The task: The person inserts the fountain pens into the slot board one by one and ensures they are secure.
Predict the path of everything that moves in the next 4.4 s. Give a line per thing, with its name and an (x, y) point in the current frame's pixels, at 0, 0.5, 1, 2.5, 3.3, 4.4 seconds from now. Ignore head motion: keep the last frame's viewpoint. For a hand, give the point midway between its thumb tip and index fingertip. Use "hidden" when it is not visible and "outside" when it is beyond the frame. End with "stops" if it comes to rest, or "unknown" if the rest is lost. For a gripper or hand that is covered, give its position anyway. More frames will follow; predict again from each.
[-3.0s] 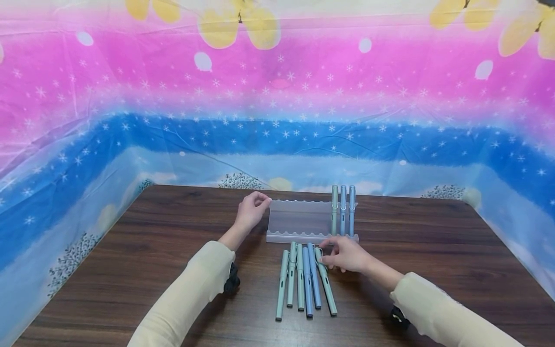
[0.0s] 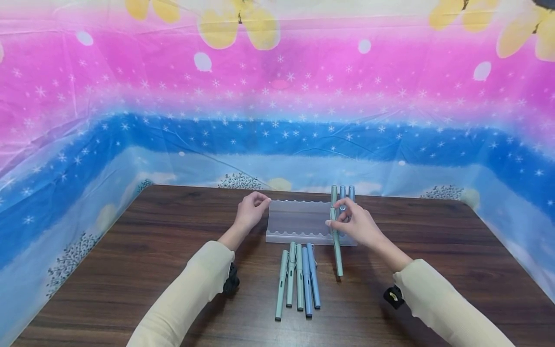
green fountain pen: (336, 242) (334, 230) (332, 219) (327, 211) stops
right hand: (323, 213) (322, 203) (321, 194) stops

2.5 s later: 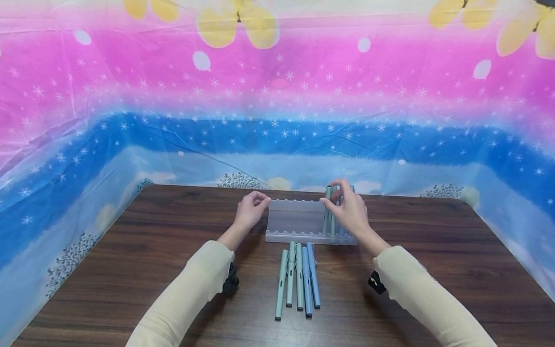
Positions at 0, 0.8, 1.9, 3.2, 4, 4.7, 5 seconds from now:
right hand: (318, 190) (318, 193) (318, 192) (320, 207) (318, 225) (313, 238) (311, 243)

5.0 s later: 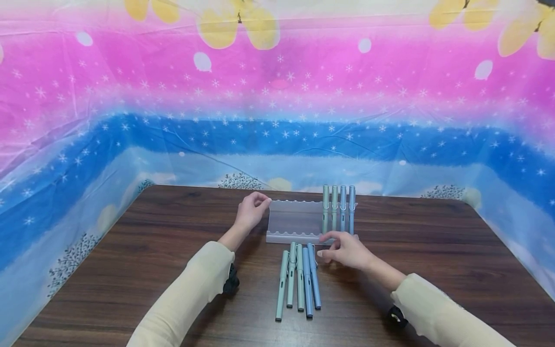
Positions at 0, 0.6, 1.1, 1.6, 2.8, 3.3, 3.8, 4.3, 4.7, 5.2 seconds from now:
blue fountain pen: (314, 276) (314, 276) (316, 276) (326, 281) (325, 284) (327, 283) (328, 278) (328, 263) (330, 250) (330, 234)
right hand: (312, 244) (308, 249) (306, 248) (313, 249) (306, 252) (308, 252) (307, 244) (310, 230) (314, 218) (316, 203)

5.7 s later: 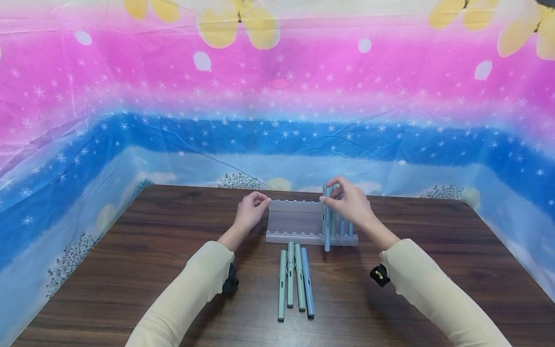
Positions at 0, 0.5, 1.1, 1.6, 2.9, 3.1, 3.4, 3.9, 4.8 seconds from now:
blue fountain pen: (328, 219) (325, 209) (321, 205) (319, 210) stops
right hand: (316, 191) (316, 183) (314, 181) (312, 190) (309, 192) (309, 192) (309, 192) (310, 191) (312, 217)

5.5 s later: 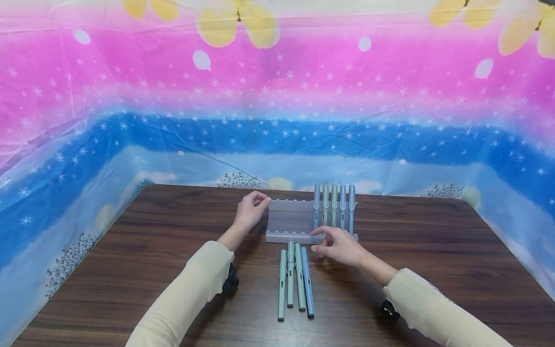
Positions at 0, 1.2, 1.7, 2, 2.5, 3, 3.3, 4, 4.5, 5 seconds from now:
blue fountain pen: (307, 281) (311, 280) (319, 281) (315, 281) (313, 281) (312, 278) (315, 278) (318, 271) (316, 258) (314, 241)
right hand: (304, 237) (300, 248) (300, 247) (299, 249) (300, 249) (301, 244) (302, 242) (305, 233) (306, 222) (308, 208)

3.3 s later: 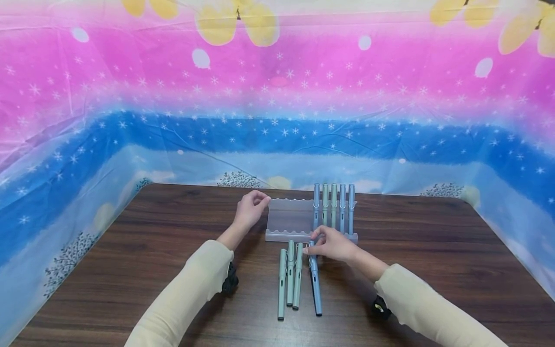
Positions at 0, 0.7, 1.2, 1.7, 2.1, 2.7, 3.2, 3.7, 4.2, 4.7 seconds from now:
blue fountain pen: (315, 278) (318, 270) (316, 257) (314, 240) (314, 224) (313, 209) (312, 206) stops
right hand: (301, 241) (304, 233) (306, 221) (307, 207) (307, 196) (309, 182) (308, 184) (306, 188) (302, 190) (302, 191)

